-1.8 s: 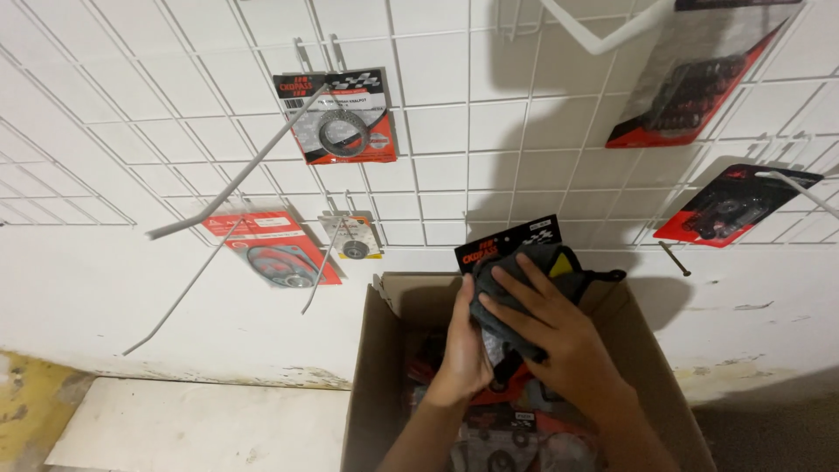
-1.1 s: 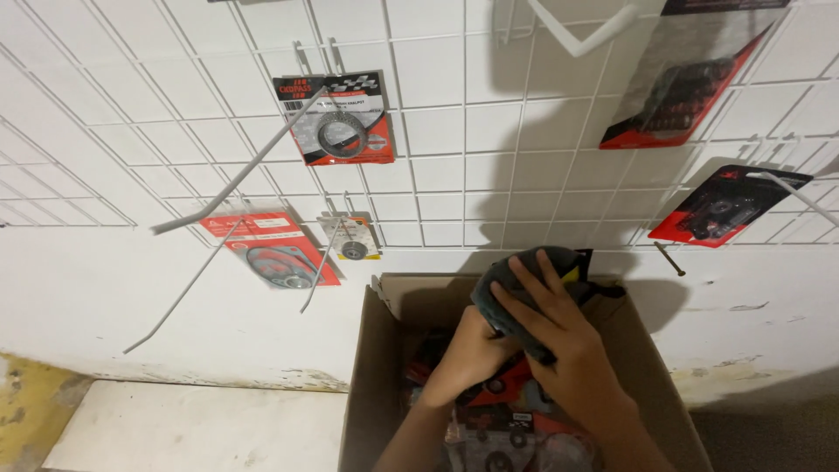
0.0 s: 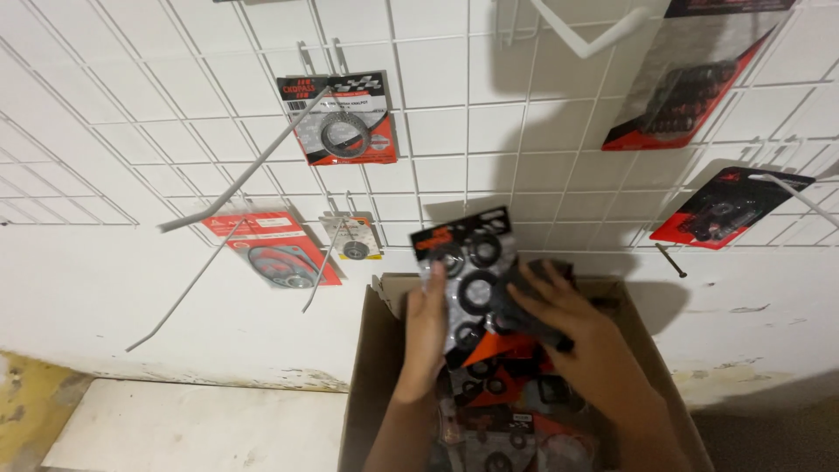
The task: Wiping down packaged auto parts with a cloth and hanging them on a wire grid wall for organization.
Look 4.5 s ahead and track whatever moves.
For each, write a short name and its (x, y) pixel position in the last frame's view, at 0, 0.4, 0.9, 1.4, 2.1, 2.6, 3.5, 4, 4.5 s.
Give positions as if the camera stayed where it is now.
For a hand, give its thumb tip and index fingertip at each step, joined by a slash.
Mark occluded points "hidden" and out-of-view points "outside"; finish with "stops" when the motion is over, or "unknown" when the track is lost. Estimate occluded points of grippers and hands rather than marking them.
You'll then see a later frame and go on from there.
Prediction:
black and orange blister pack of five oil seals: (475, 288) (472, 286) (470, 283) (499, 288) (513, 311) (501, 318) (472, 307) (477, 320) (490, 323)
dark grey and yellow cloth: (535, 302) (527, 307) (532, 313) (500, 320) (532, 282) (520, 284) (460, 301) (480, 284) (512, 275)
left hand: (442, 273)/(458, 297) (428, 271)/(465, 285) (423, 279)/(464, 262) (450, 282)/(483, 285) (474, 284)/(522, 269) (471, 303)/(509, 283) (461, 287)/(491, 274) (459, 287)/(497, 270) (443, 282)/(474, 276)
right hand: (546, 350)/(510, 283) (546, 358)/(503, 290) (537, 370)/(498, 303) (512, 370)/(471, 306) (515, 311)/(517, 259) (504, 315)/(514, 257) (447, 332)/(444, 278) (464, 310)/(472, 255) (496, 298)/(505, 242)

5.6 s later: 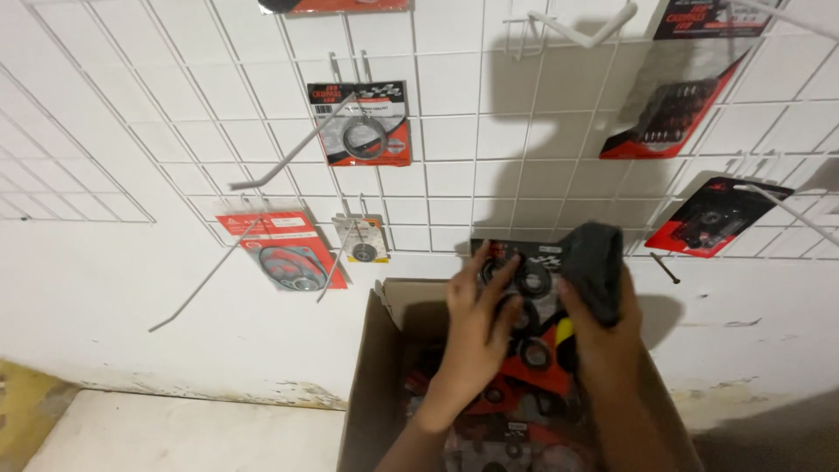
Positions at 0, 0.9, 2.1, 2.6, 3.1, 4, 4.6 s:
black and orange blister pack of five oil seals: (524, 312) (507, 336) (527, 354) (525, 340) (510, 343) (499, 316) (470, 315)
dark grey and yellow cloth: (591, 275) (531, 301) (545, 298) (514, 316) (525, 296) (466, 316) (469, 304)
left hand: (513, 304)/(513, 259) (484, 322)/(495, 272) (482, 323)/(496, 273) (490, 304)/(498, 257) (471, 307)/(510, 286) (442, 295)/(464, 289) (426, 287)/(457, 283)
right hand: (564, 294)/(594, 260) (519, 332)/(535, 264) (529, 329)/(538, 273) (502, 352)/(499, 302) (504, 329)/(506, 275) (455, 354)/(450, 297) (468, 342)/(457, 294)

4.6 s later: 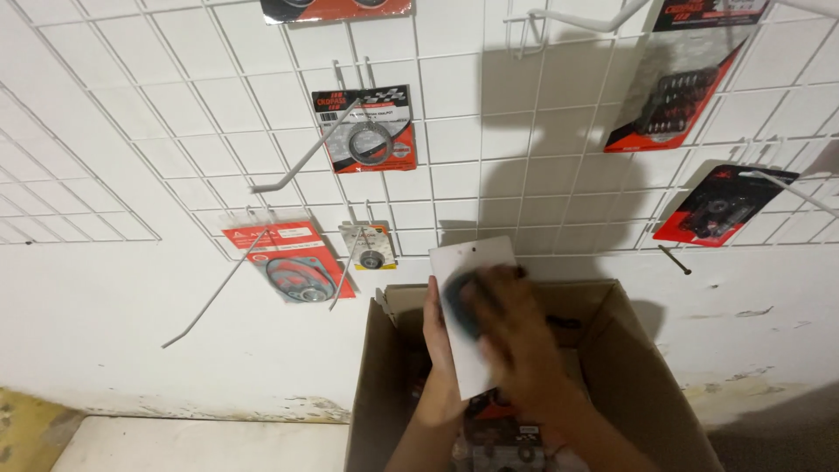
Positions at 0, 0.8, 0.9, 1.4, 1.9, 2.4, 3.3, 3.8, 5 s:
black and orange blister pack of five oil seals: (477, 315) (499, 310) (489, 323) (503, 330) (508, 331) (503, 327) (524, 331) (518, 316) (517, 310)
dark grey and yellow cloth: (477, 304) (462, 334) (484, 303) (518, 280) (533, 277) (510, 298) (519, 298) (488, 331) (488, 339)
left hand: (431, 289)/(462, 283) (467, 307)/(468, 273) (450, 298)/(474, 269) (465, 304)/(503, 287) (479, 307)/(497, 281) (467, 301)/(493, 294) (487, 306)/(509, 305) (456, 290)/(491, 275) (463, 294)/(543, 291)
right hand: (479, 342)/(465, 295) (462, 376)/(439, 327) (487, 339)/(473, 294) (510, 305)/(507, 256) (525, 300)/(530, 249) (499, 330)/(502, 277) (506, 340)/(504, 290) (484, 362)/(474, 320) (476, 373)/(467, 331)

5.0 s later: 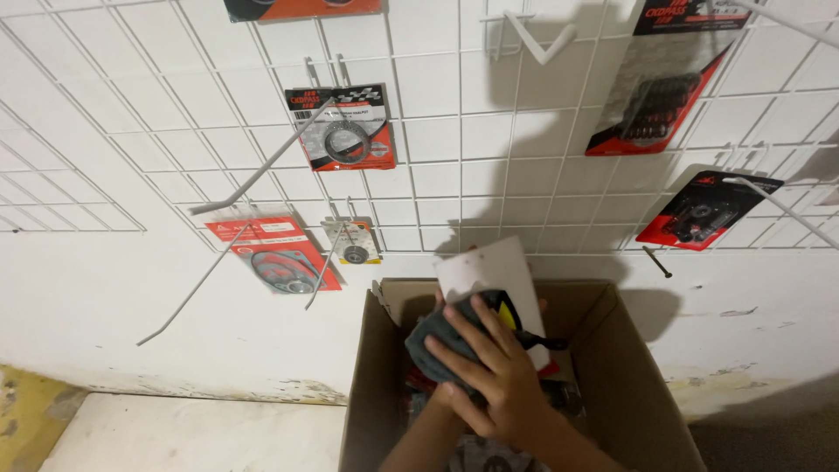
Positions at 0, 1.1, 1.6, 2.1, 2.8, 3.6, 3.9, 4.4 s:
black and orange blister pack of five oil seals: (493, 309) (496, 330) (487, 313) (494, 312) (467, 311) (442, 304) (475, 307) (493, 327)
dark grey and yellow cloth: (461, 338) (512, 296) (451, 340) (448, 342) (494, 303) (481, 306) (461, 329) (528, 277)
left hand: (442, 292)/(518, 292) (462, 308)/(499, 286) (448, 282)/(479, 276) (468, 320)/(459, 277) (423, 284)/(457, 272) (393, 301)/(422, 263) (425, 306)/(461, 290) (452, 301)/(492, 273)
right hand: (450, 371)/(441, 330) (494, 326)/(504, 275) (455, 393)/(431, 356) (450, 387)/(425, 358) (485, 348)/(474, 309) (477, 351)/(456, 308) (465, 375)/(443, 334) (507, 312)/(514, 263)

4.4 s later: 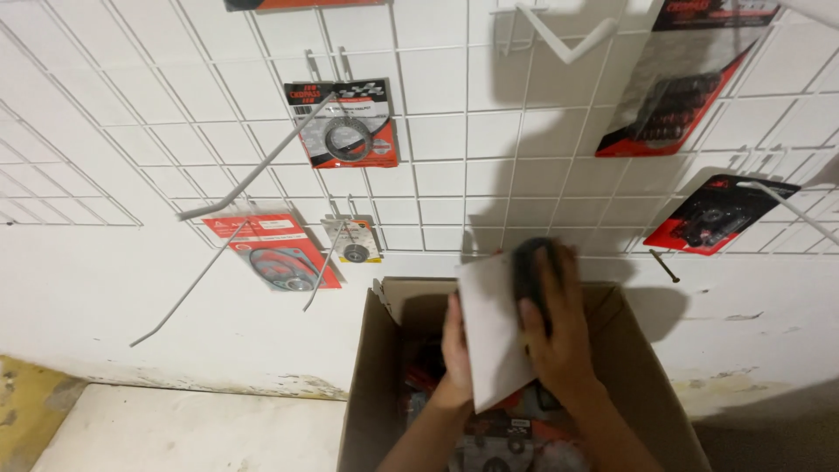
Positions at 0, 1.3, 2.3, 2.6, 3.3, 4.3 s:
black and orange blister pack of five oil seals: (498, 328) (509, 337) (446, 291) (518, 344) (495, 325) (521, 322)
dark grey and yellow cloth: (536, 278) (540, 282) (451, 343) (538, 285) (487, 309) (594, 290)
left hand: (457, 301)/(498, 272) (482, 314)/(507, 306) (419, 290)/(451, 273) (491, 316)/(505, 309) (463, 310)/(496, 295) (502, 298)/(462, 248)
right hand: (514, 313)/(522, 263) (517, 313)/(537, 259) (443, 384)/(433, 332) (513, 318)/(532, 260) (486, 357)/(467, 320) (557, 310)/(576, 285)

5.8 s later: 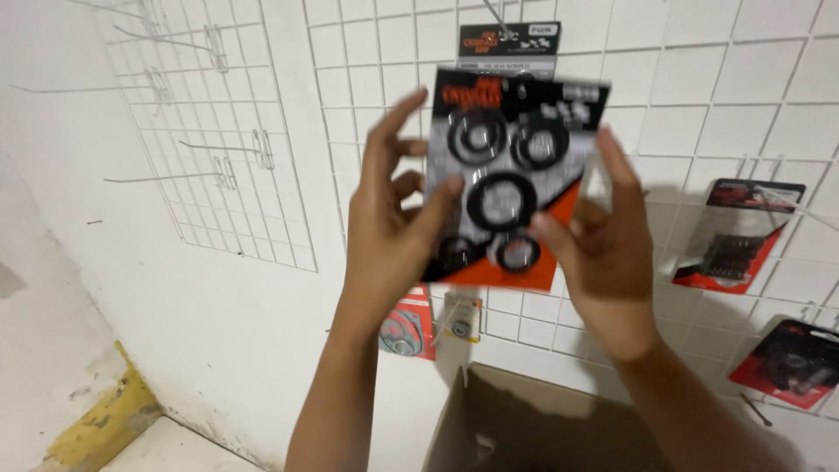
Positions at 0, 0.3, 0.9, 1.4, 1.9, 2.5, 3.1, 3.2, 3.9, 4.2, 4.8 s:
black and orange blister pack of five oil seals: (505, 186) (475, 97) (477, 65) (486, 64) (515, 100) (509, 169) hidden hidden hidden hidden hidden
dark grey and yellow cloth: hidden hidden hidden hidden hidden hidden (540, 462) (540, 462) (577, 463) (595, 432) (640, 342)
grey and orange blister pack of black ring seals: outside outside outside outside outside outside outside outside outside outside (610, 330)
left hand: (459, 191)/(425, 100) (436, 94)/(397, 32) (436, 64)/outside (443, 64)/outside (467, 115)/(457, 54) (469, 170)/(467, 134) (423, 253)/(404, 222) (420, 296)/(400, 267) (540, 463)/(534, 457) outside (587, 337)/(590, 316)
right hand: (538, 227)/(599, 137) (516, 126)/(557, 45) (520, 93)/(562, 9) (528, 91)/(567, 8) (545, 123)/(575, 65) (547, 186)/(558, 145) (554, 365)/(546, 342) (553, 410)/(533, 388) (558, 458)/(572, 433) (593, 432)/(603, 411) (623, 365)/(641, 336)

